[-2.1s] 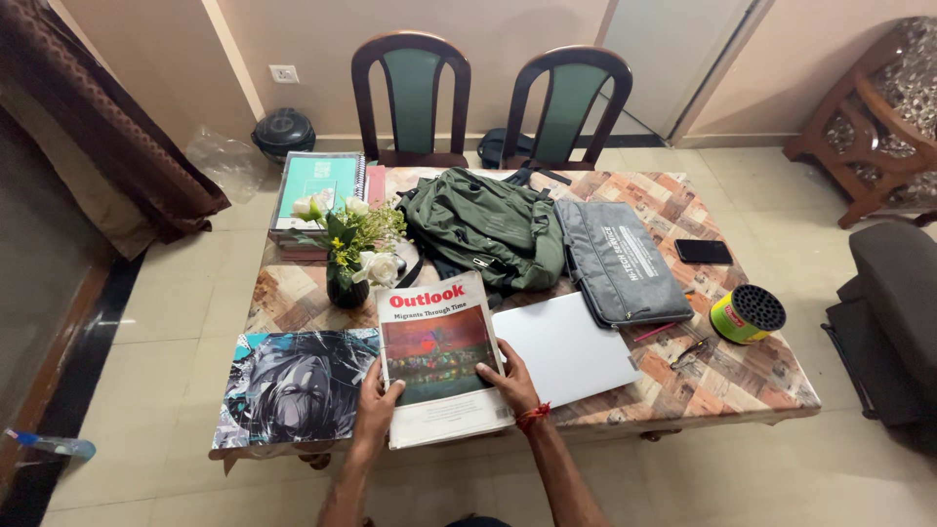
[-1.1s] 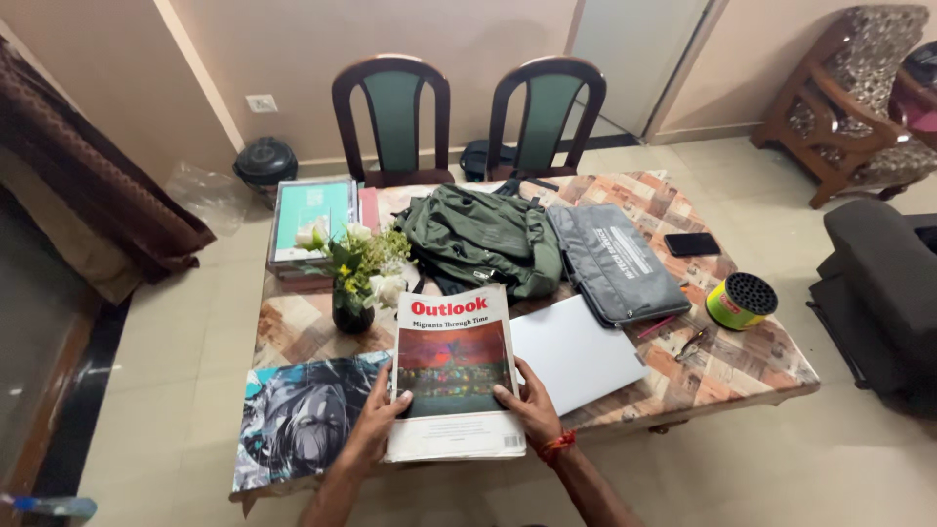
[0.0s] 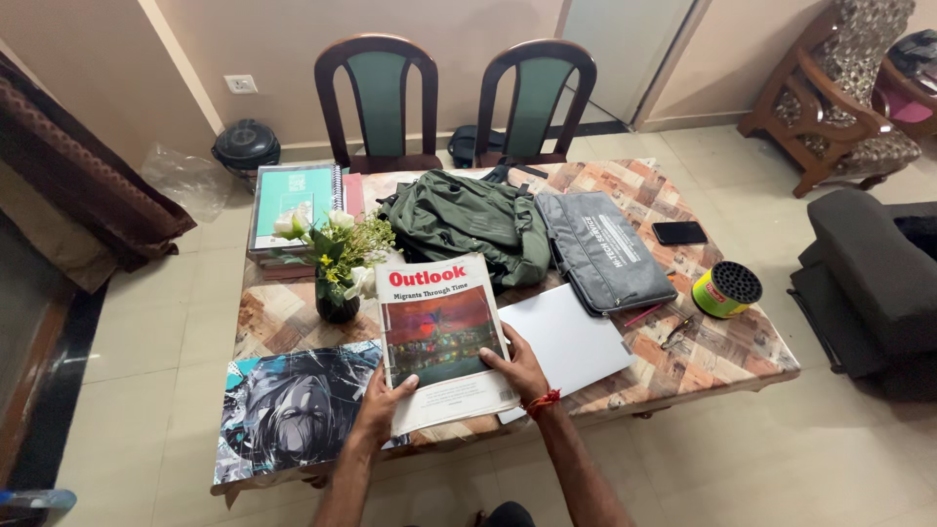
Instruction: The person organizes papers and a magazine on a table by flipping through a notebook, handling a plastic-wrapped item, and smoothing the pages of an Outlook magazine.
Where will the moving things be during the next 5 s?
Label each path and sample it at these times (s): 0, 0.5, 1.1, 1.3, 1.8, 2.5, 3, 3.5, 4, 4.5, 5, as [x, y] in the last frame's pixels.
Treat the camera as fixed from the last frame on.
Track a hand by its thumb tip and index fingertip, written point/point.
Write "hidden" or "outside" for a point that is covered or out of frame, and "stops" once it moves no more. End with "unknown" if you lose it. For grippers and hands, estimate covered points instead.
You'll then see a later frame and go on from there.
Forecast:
Outlook magazine: [444, 341] [445, 344] [439, 350] [440, 351] [441, 350] [439, 349] [444, 349] [430, 347] [427, 343] stops
right hand: [482, 353]/[486, 322] [414, 366]/[424, 321] [399, 348]/[410, 303] [413, 337]/[424, 294] [416, 335]/[431, 291] [445, 315]/[463, 277] [415, 345]/[431, 304] [430, 342]/[448, 301] [411, 377]/[419, 333] [429, 367]/[444, 325] [413, 396]/[412, 354]

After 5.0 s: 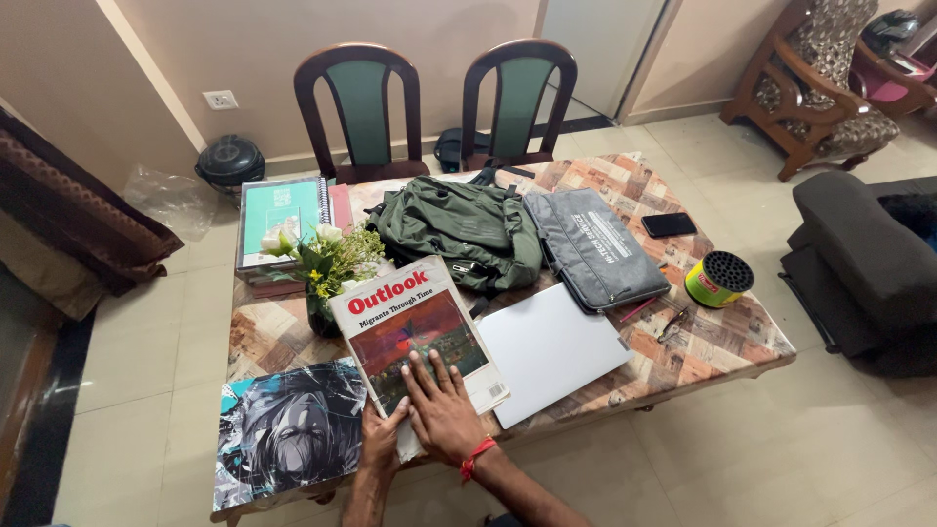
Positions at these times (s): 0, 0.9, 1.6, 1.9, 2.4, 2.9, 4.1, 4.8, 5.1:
Outlook magazine: [416, 353] [413, 353] [445, 359] [442, 360] [422, 350] [429, 347] [436, 395] [424, 398] [440, 406]
left hand: [407, 399]/[393, 375] [407, 399]/[390, 375] [431, 404]/[411, 374] [428, 403]/[410, 375] [411, 395]/[396, 371] [418, 392]/[410, 375] [415, 387]/[424, 379] [403, 394]/[407, 378] [405, 398]/[399, 377]
right hand: [410, 407]/[407, 365] [433, 390]/[442, 350] [401, 358]/[403, 317] [425, 335]/[435, 294] [467, 357]/[484, 325] [487, 377]/[488, 352] [478, 444]/[455, 424] [479, 385]/[479, 373] [488, 396]/[486, 384]

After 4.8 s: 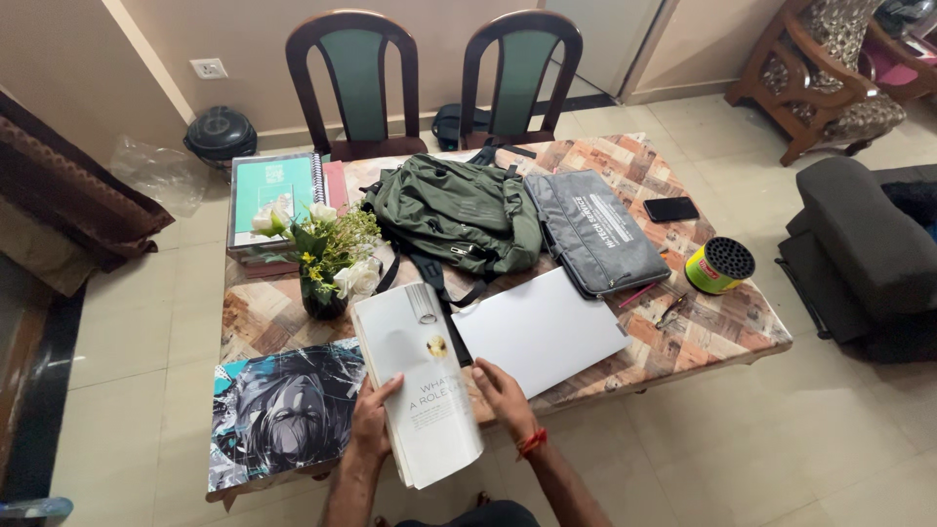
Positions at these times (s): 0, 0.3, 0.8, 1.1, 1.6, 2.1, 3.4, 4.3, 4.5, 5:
Outlook magazine: [419, 382] [435, 390] [443, 392] [446, 396] [445, 397] [448, 394] [442, 390] [428, 393] [427, 390] [415, 389]
left hand: [398, 379]/[402, 362] [400, 383]/[394, 361] [399, 390]/[397, 372] [397, 392]/[397, 377] [394, 389]/[388, 368] [405, 404]/[390, 374] [406, 414]/[399, 390] [399, 418]/[397, 402] [399, 416]/[395, 398] [385, 419]/[383, 406]
right hand: [475, 370]/[475, 357] [484, 381]/[482, 368] [484, 385]/[489, 367] [486, 391]/[491, 371] [485, 390]/[488, 368] [490, 386]/[492, 362] [407, 398]/[395, 354] [420, 382]/[438, 339] [410, 399]/[421, 354] [406, 449]/[400, 407]

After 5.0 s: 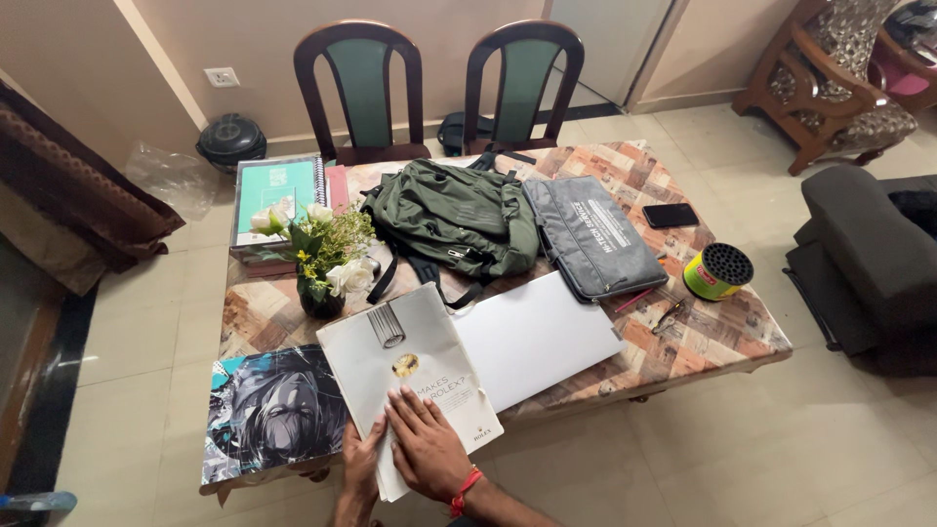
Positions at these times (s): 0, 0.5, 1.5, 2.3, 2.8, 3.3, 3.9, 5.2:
Outlook magazine: [408, 388] [416, 393] [402, 420] [337, 440] [293, 452] [228, 407] [215, 387] [125, 395]
left hand: [379, 417]/[378, 405] [387, 425]/[389, 417] [373, 447]/[371, 429] [311, 494]/[305, 465] [263, 509]/[262, 482] [196, 463]/[195, 438] [180, 438]/[182, 417] [77, 443]/[95, 416]
right hand: [395, 446]/[391, 405] [420, 416]/[429, 370] [461, 425]/[462, 391] [379, 463]/[394, 414] [331, 480]/[352, 426] [269, 436]/[282, 398] [259, 413]/[275, 379] [154, 443]/[191, 407]

